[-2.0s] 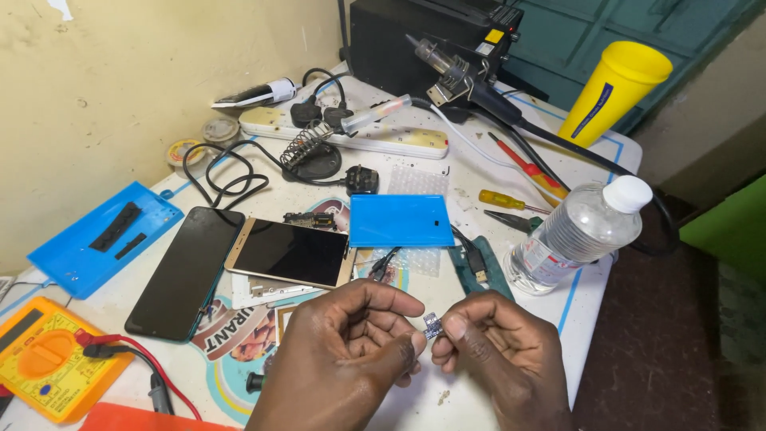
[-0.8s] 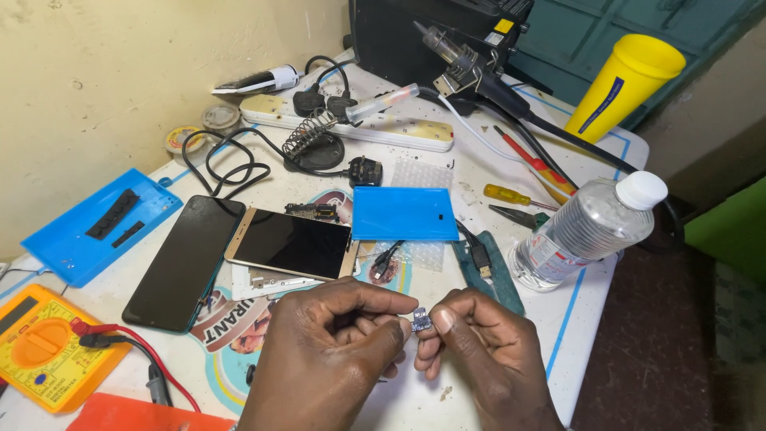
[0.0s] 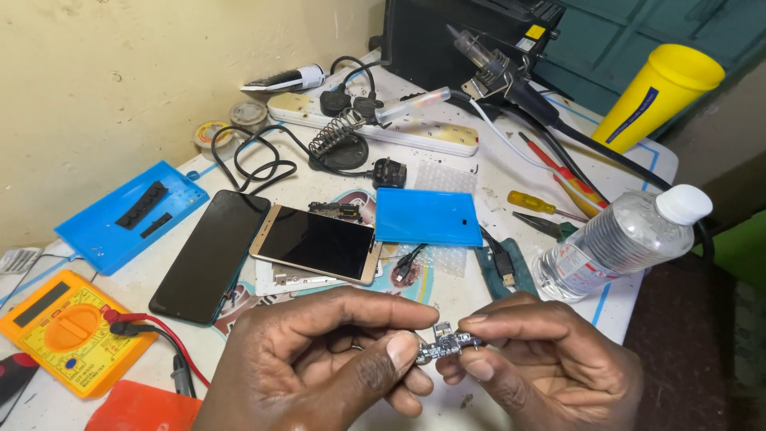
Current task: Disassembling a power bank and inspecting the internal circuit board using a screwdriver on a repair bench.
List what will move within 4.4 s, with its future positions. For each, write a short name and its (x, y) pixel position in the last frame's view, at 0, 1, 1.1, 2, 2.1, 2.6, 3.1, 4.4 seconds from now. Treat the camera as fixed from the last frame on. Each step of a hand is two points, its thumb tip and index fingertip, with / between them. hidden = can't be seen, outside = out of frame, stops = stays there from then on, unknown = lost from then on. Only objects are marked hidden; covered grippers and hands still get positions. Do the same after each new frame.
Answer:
small circuit board: (446, 345) (424, 347) (423, 346) (396, 328) (400, 329) (412, 335) (407, 329) (345, 298)
left hand: (410, 346)/(434, 316) (409, 351)/(407, 302) (403, 350)/(403, 307) (374, 314)/(377, 283) (382, 318)/(383, 288) (383, 291)/(383, 263) (377, 307)/(377, 271) (334, 307)/(334, 285)
right hand: (472, 359)/(475, 324) (447, 368)/(448, 330) (450, 366)/(445, 329) (418, 351)/(419, 318) (422, 351)/(428, 307) (435, 356)/(434, 320) (432, 340)/(436, 309) (413, 291)/(412, 267)

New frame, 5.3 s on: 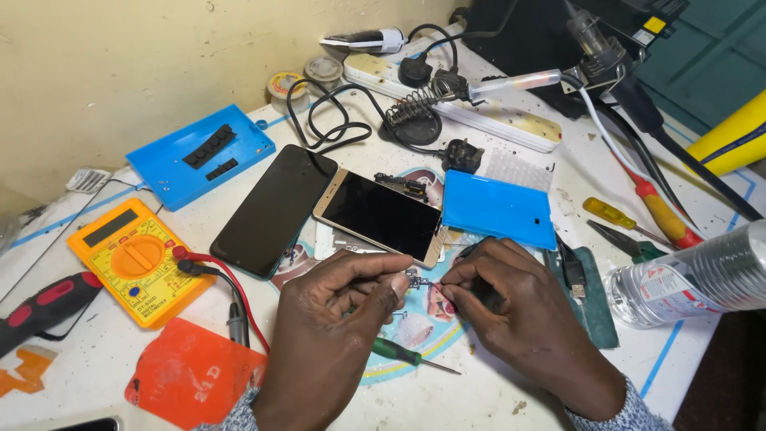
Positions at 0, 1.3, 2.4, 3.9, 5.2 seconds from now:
small circuit board: (415, 280) (422, 279) (393, 257) (384, 265) (389, 266)
left hand: (405, 278)/(415, 262) (411, 284)/(421, 264) (385, 262)/(388, 246) (394, 273)/(395, 242) (399, 279)/(399, 245)
right hand: (444, 292)/(444, 283) (443, 281)/(455, 286) (465, 267)/(457, 260) (411, 260)/(419, 243) (418, 259)/(423, 247)

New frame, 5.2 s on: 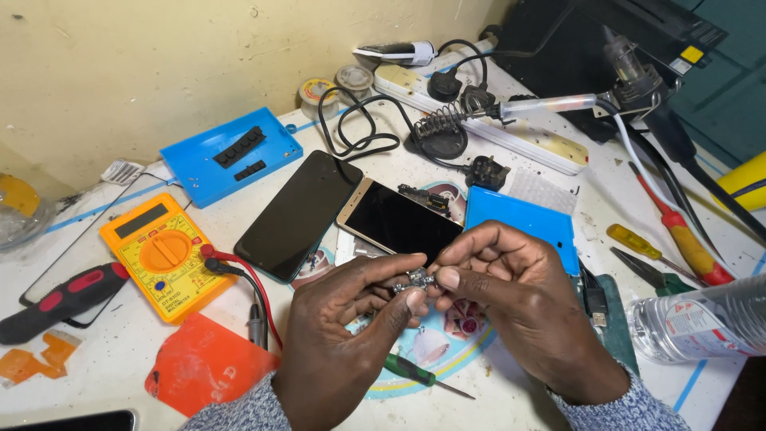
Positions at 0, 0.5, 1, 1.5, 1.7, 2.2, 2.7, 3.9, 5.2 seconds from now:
small circuit board: (413, 280) (431, 285) (412, 273) (400, 277) (403, 281) (395, 277) (404, 279) (433, 286) (400, 280)
left hand: (424, 295)/(425, 260) (439, 299)/(440, 257) (427, 286)/(423, 251) (414, 287)/(412, 253) (414, 290)/(413, 256) (409, 286)/(409, 256) (414, 291)/(412, 256) (428, 282)/(433, 271) (429, 284)/(428, 284)
right hand: (442, 275)/(447, 264) (474, 276)/(466, 270) (452, 273)/(439, 263) (432, 270)/(422, 266) (431, 271)/(424, 267) (424, 271)/(419, 266) (429, 272)/(418, 265) (461, 283)/(486, 262) (446, 288)/(452, 277)

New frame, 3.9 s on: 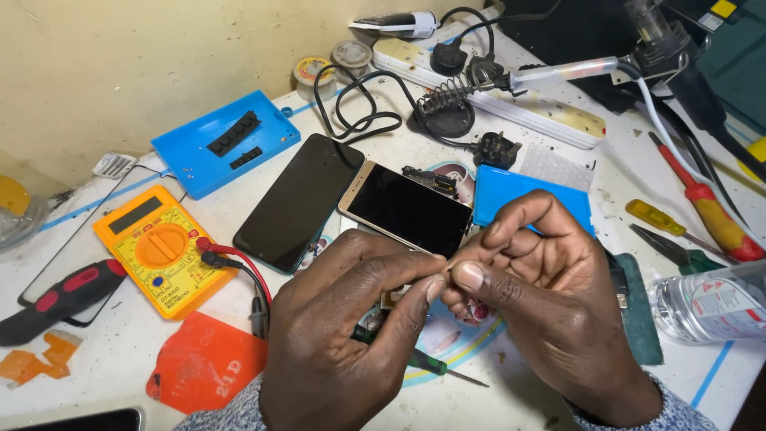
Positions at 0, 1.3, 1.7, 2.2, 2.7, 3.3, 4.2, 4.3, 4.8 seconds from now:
small circuit board: (440, 275) (405, 269) (351, 221) (333, 185) (341, 188) (381, 229) (385, 237) (386, 237) (388, 245)
left hand: (435, 272)/(439, 260) (436, 273)/(436, 273) (359, 220)/(366, 199) (345, 191)/(337, 160) (346, 197)/(341, 161) (386, 242)/(376, 202) (390, 248)/(385, 213) (390, 247)/(385, 212) (398, 253)/(390, 217)
right hand: (471, 271)/(497, 247) (454, 276)/(461, 265) (444, 261)/(449, 257) (332, 311)/(327, 312) (315, 310)/(309, 311) (437, 216)/(427, 227) (417, 230)/(411, 221) (417, 232)/(411, 222) (410, 241)/(414, 236)

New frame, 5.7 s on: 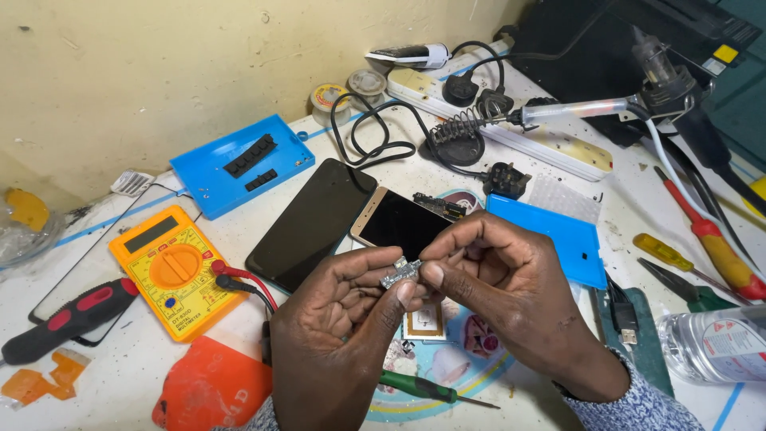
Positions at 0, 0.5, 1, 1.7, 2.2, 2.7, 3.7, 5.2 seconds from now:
small circuit board: (402, 273) (418, 287) (434, 296) stops
left hand: (410, 285)/(399, 252) (414, 287)/(413, 275) (424, 306)/(425, 289) (429, 316)/(423, 293) stops
right hand: (427, 272)/(431, 264) (430, 267)/(431, 262) (443, 271)/(435, 264) stops

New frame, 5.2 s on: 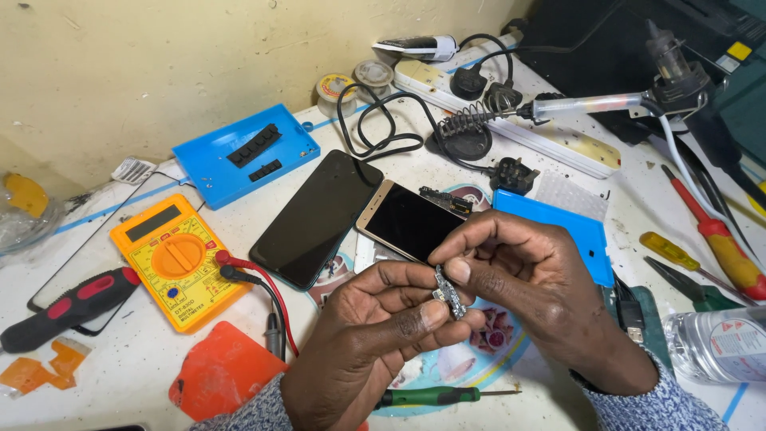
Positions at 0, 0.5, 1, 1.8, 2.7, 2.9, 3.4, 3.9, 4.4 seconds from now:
small circuit board: (448, 293) (446, 285) (437, 278) (434, 279) (419, 273) (418, 263) (435, 285) (428, 295) (430, 293)
green precision screwdriver: (439, 395) (439, 395) (439, 395) (439, 395) (434, 394) (452, 397) (554, 234) (515, 253) (514, 255)
left hand: (435, 312)/(432, 286) (437, 311)/(445, 253) (434, 294)/(431, 262) (408, 273)/(428, 263) (407, 271)/(405, 263) (399, 264)/(396, 261) (416, 281)/(414, 272) (420, 285)/(419, 277) (421, 285)/(419, 278)
right hand: (449, 267)/(441, 261) (461, 273)/(459, 258) (457, 294)/(452, 268) (457, 278)/(449, 269) (435, 417)/(443, 382) (448, 409)/(454, 390) (500, 277)/(502, 241) (463, 294)/(473, 266) (459, 291)/(474, 265)

